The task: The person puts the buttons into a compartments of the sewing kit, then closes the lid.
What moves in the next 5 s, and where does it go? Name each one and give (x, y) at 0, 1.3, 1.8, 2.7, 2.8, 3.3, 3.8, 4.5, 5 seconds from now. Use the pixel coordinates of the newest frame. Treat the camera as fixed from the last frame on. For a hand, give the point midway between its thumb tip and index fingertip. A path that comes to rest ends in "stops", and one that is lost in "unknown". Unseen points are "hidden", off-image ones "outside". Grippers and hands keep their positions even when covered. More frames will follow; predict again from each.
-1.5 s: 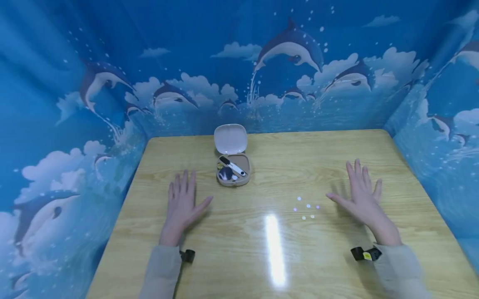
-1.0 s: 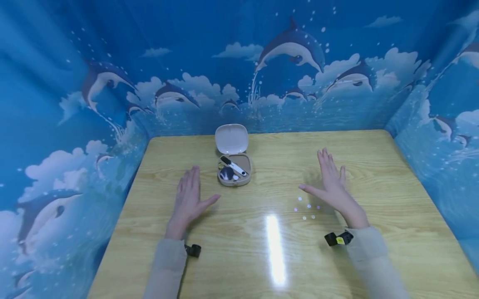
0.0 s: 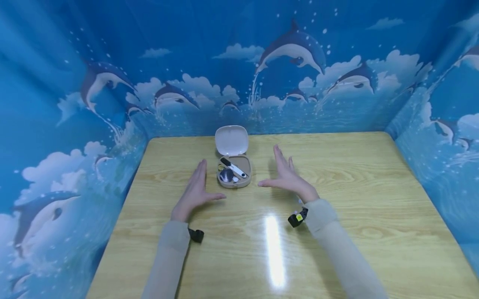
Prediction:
sewing kit case with white lid: (234, 170) (234, 169) (235, 172) (239, 183) (242, 185) (247, 192) (255, 197) stops
left hand: (214, 177) (229, 171) (230, 174) (234, 186) (235, 188) (240, 195) (247, 200) stops
right hand: (266, 164) (243, 171) (244, 173) (248, 183) (248, 185) (257, 193) (265, 198) (283, 187) (313, 184)

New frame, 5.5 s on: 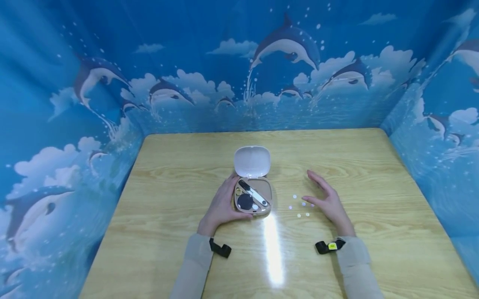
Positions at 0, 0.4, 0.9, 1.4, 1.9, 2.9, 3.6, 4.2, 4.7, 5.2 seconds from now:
small white button: (295, 197) (295, 197) (295, 197) (294, 196) (294, 197) (295, 195) (288, 184) (266, 179) (256, 184) (255, 183)
right hand: (306, 186) (298, 191) (297, 195) (295, 197) (295, 197) (295, 195) (288, 183) (266, 180) (255, 183) (255, 183)

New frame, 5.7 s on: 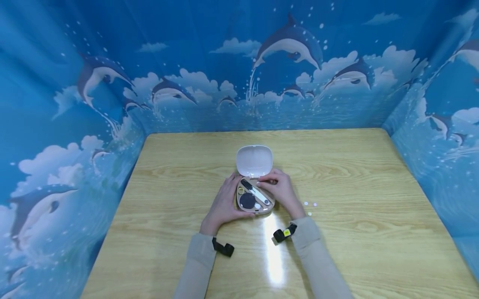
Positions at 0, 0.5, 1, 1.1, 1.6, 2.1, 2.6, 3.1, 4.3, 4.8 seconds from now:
right hand: (258, 182) (267, 174) (288, 172) (293, 174) (311, 185) (310, 197) (306, 203) (306, 204) (309, 203) (310, 199)

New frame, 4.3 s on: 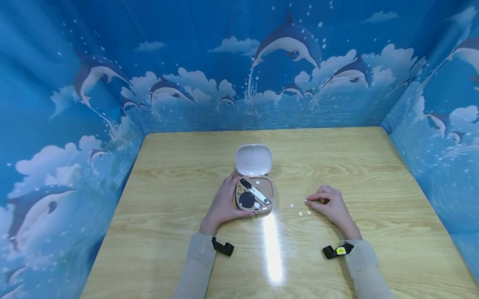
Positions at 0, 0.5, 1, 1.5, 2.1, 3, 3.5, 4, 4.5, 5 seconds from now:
small white button: (306, 200) (308, 196) (303, 189) (289, 182) (267, 181) (261, 186) stops
right hand: (308, 202) (309, 198) (305, 190) (292, 183) (269, 182) (261, 186) (263, 184) (275, 180) (295, 184) (310, 191)

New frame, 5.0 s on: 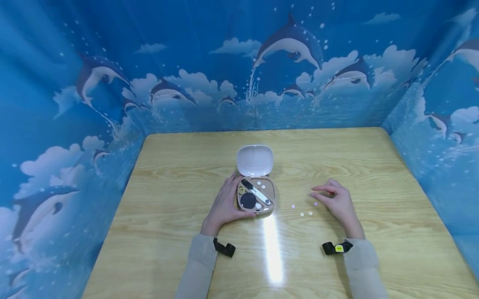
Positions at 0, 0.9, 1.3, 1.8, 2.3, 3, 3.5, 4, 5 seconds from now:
small pale pink button: (316, 203) (316, 203) (316, 204) (315, 203) (316, 203) (315, 203) (313, 201) (306, 193) (269, 187)
right hand: (312, 193) (317, 204) (317, 205) (316, 206) (316, 205) (316, 205) (314, 203) (307, 195) (270, 188)

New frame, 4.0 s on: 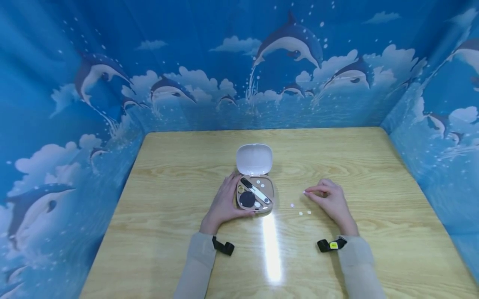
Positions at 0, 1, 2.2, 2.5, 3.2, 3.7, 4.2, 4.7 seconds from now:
small pale pink button: (305, 192) (268, 186) (265, 188) stops
right hand: (306, 194) (269, 187) (265, 189) (269, 187) (300, 186) (316, 193) (313, 206) (310, 212)

